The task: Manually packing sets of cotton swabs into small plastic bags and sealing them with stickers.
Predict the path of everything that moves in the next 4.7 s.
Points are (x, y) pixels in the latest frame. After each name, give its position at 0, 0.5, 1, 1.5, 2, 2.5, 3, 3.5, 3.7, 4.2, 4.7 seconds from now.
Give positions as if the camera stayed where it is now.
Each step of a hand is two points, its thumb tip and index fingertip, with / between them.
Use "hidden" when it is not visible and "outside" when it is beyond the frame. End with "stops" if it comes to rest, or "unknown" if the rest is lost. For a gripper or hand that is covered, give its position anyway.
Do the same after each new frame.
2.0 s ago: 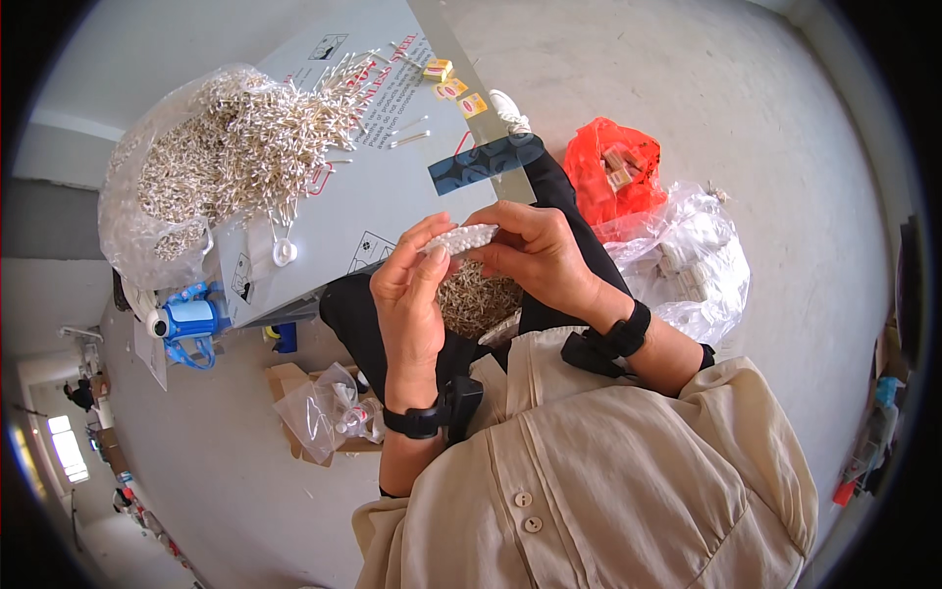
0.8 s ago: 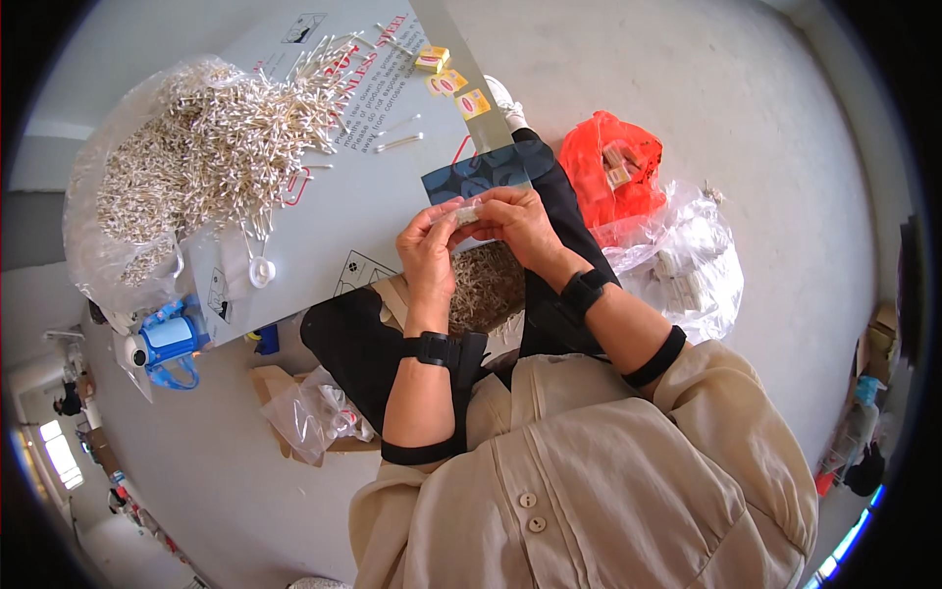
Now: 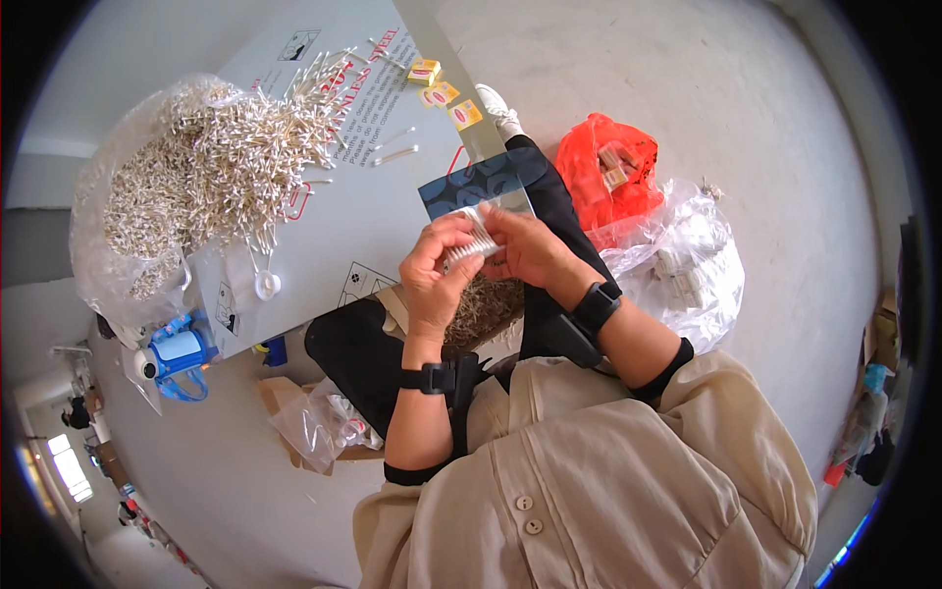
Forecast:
small clear bag of cotton swabs: (468, 240) (460, 258) (470, 284) (470, 289) (465, 298) (468, 303) (466, 306) (465, 301) (466, 295) (475, 281) (474, 275)
left hand: (476, 255)/(468, 244) (487, 275)/(453, 232) (508, 293)/(476, 258) (506, 300)/(473, 268) (510, 297)/(476, 272) (516, 311)/(482, 277) (520, 309)/(488, 277) (510, 307)/(478, 277) (504, 305)/(476, 274) (504, 295)/(484, 261) (489, 293)/(472, 262)
right hand: (495, 203)/(482, 217) (479, 275)/(462, 250) (479, 286)/(462, 263) (476, 294)/(458, 268) (473, 298)/(458, 274) (475, 306)/(458, 280) (478, 308)/(459, 274) (478, 302)/(462, 275) (478, 298)/(461, 269) (480, 283)/(464, 249) (481, 280)/(464, 249)

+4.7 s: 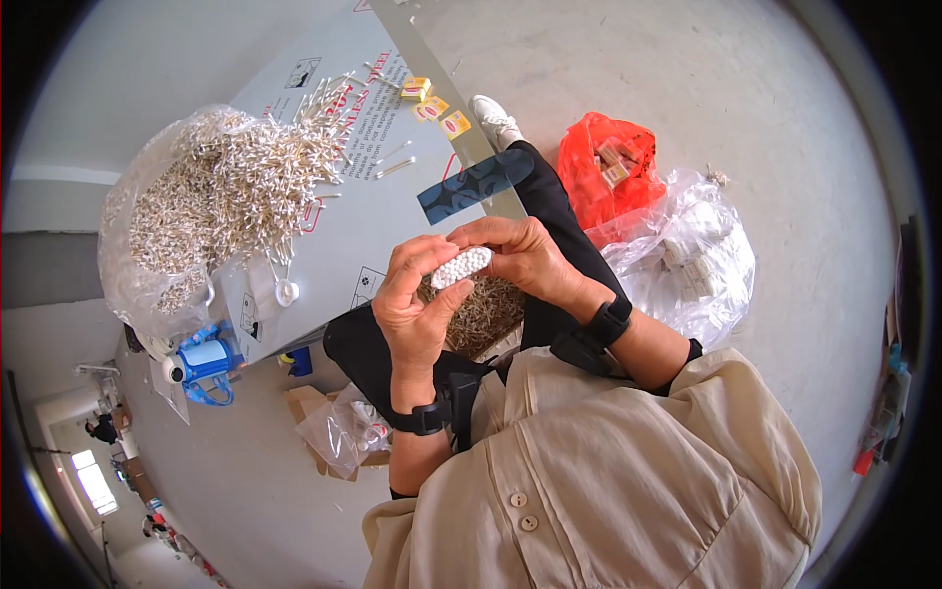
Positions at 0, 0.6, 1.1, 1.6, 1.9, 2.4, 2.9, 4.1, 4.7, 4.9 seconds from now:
small clear bag of cotton swabs: (461, 267) (452, 274) (454, 277) (446, 264) (449, 265) (475, 255) (456, 261) (451, 230) (462, 226) (460, 228)
left hand: (474, 281)/(455, 253) (480, 278)/(458, 259) (484, 275)/(460, 258) (460, 276)/(436, 256) (463, 276)/(437, 256) (462, 272)/(447, 236) (470, 275)/(447, 252) (444, 232)/(445, 214) (446, 232)/(456, 214) (446, 231)/(458, 217)
right hand: (470, 272)/(452, 245) (467, 280)/(450, 256) (466, 282)/(447, 261) (471, 274)/(456, 240) (471, 271)/(468, 251) (484, 225)/(472, 220) (474, 283)/(462, 252) (464, 228)/(453, 222) (468, 218)/(461, 221) (467, 219)/(462, 222)

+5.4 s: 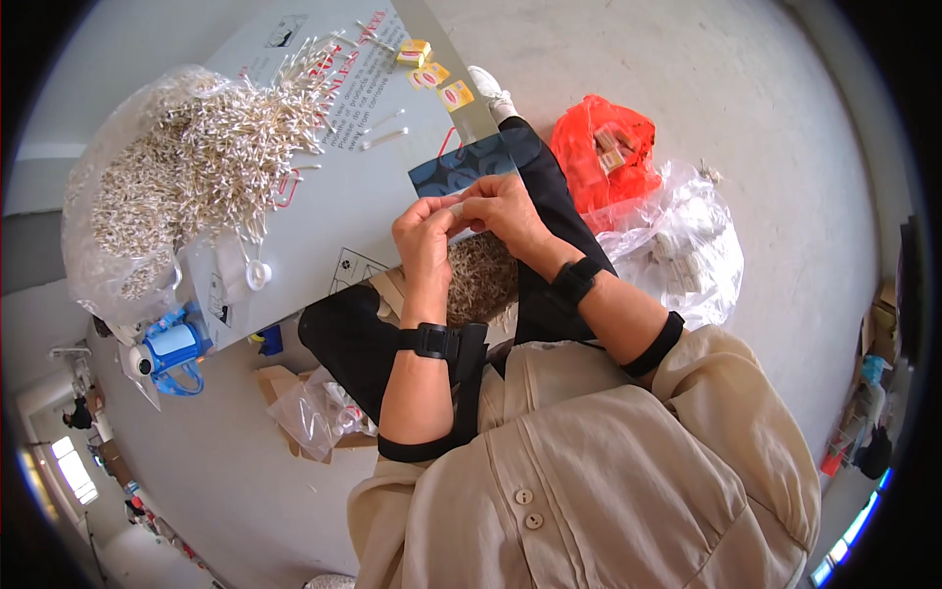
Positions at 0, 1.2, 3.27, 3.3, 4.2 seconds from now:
left hand: (449, 209)/(458, 202) (465, 222)/(453, 198) (464, 232)/(455, 217) (464, 232)/(455, 218) (444, 213)/(450, 199)
right hand: (457, 208)/(461, 208) (471, 216)/(460, 197) (482, 228)/(474, 215) (483, 228)/(474, 215) (468, 211)/(470, 204)

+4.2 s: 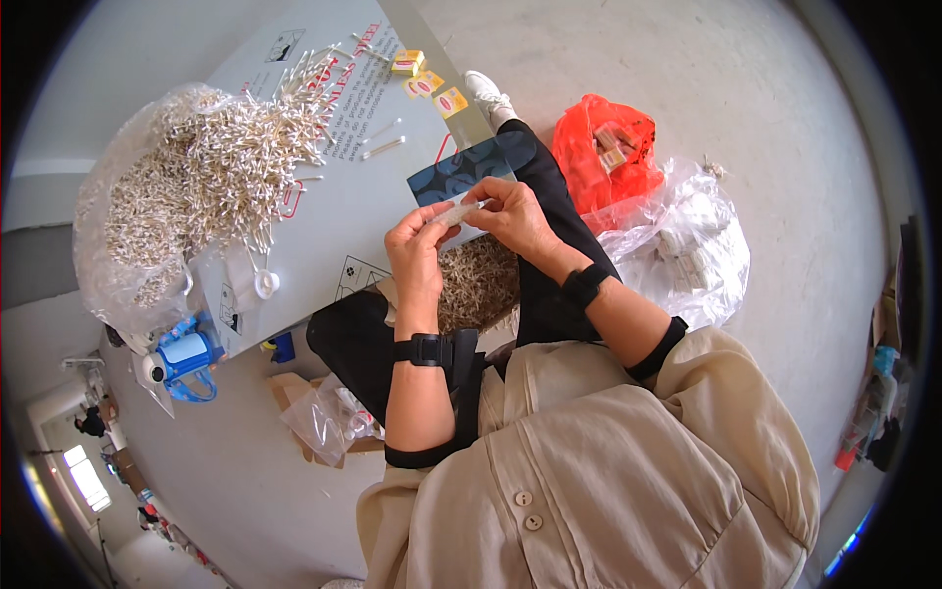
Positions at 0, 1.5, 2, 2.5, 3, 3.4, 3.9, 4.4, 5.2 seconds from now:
small clear bag of cotton swabs: (458, 218) (472, 300) (493, 311) (606, 151) (619, 137) hidden hidden hidden hidden
small empty clear plastic bag: hidden hidden hidden hidden hidden (241, 275) (241, 275) (242, 273) (286, 275)
left hand: (443, 218)/(448, 204) (513, 292)/(484, 259) (524, 314)/(504, 269) (466, 262)/(459, 239) (465, 268)/(465, 253) (301, 297)/(305, 299) (284, 278)/(280, 279) (251, 290)/(247, 298) (291, 270)/(293, 276)
right hand: (467, 215)/(468, 207) (476, 286)/(467, 271) (491, 287)/(482, 273) (601, 162)/(591, 160) (555, 178)/(550, 176) (464, 200)/(464, 198) (456, 195)/(458, 195) (457, 195)/(459, 195) (444, 205)/(451, 199)

